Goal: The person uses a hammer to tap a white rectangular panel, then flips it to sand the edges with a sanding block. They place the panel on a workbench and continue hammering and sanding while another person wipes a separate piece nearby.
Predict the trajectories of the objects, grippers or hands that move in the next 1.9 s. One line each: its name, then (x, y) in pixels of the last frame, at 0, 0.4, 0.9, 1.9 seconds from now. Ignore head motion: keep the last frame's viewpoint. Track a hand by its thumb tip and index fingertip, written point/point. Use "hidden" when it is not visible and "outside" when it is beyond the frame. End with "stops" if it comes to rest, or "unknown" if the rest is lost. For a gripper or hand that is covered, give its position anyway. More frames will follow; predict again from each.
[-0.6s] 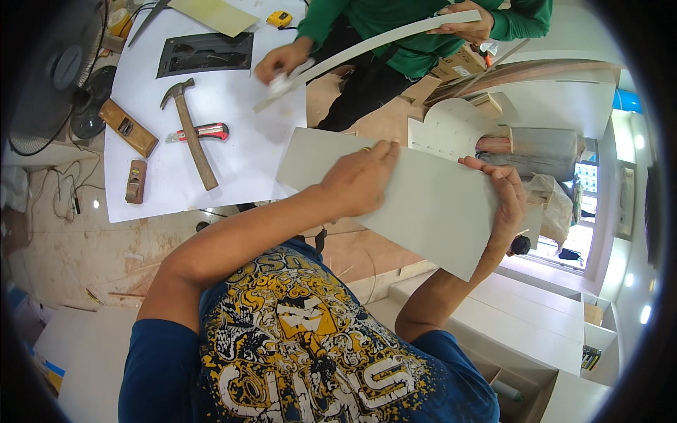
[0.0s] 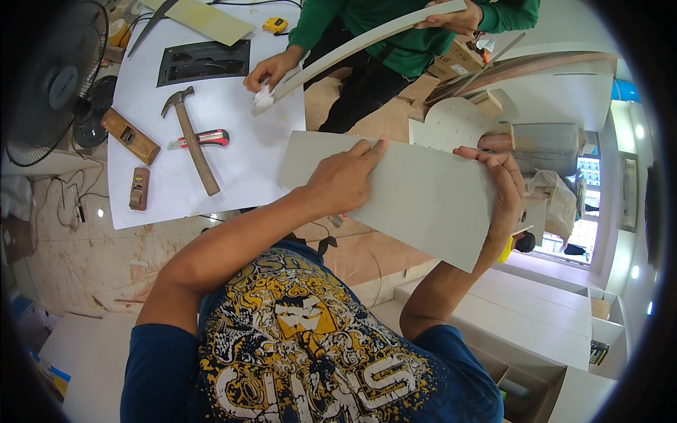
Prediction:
white rectangular panel: (400, 191) (398, 193) (390, 198) (361, 186)
left hand: (360, 182)/(381, 140) (381, 190)/(418, 149) (297, 163)/(297, 139) (316, 157)/(308, 137)
right hand: (494, 161)/(484, 160) (496, 164)/(486, 166) (501, 179)/(488, 179) (459, 222)/(464, 198)

